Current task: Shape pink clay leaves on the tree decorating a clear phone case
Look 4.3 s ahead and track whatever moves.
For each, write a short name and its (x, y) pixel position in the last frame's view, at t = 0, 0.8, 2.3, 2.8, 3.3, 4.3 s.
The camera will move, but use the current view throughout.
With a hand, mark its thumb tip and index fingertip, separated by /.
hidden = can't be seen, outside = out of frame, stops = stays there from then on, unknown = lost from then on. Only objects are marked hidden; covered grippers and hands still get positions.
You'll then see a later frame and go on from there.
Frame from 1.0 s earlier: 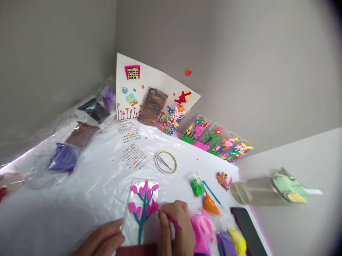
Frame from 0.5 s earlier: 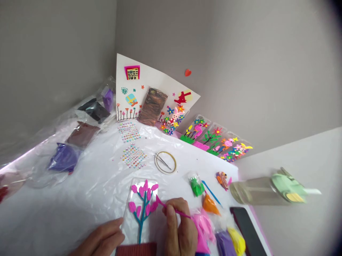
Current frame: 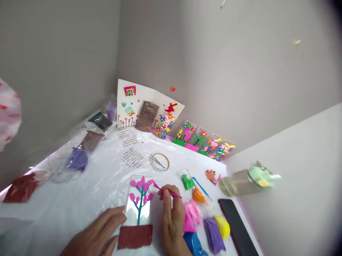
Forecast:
pink plastic clay sculpting tool: (168, 192) (161, 209) (154, 210) (161, 209) (160, 211) (156, 216)
right hand: (168, 189)/(161, 194) (162, 210)/(154, 211) (154, 214)/(146, 212) (160, 211)/(154, 210) (158, 214)/(153, 213) (156, 218)/(151, 219)

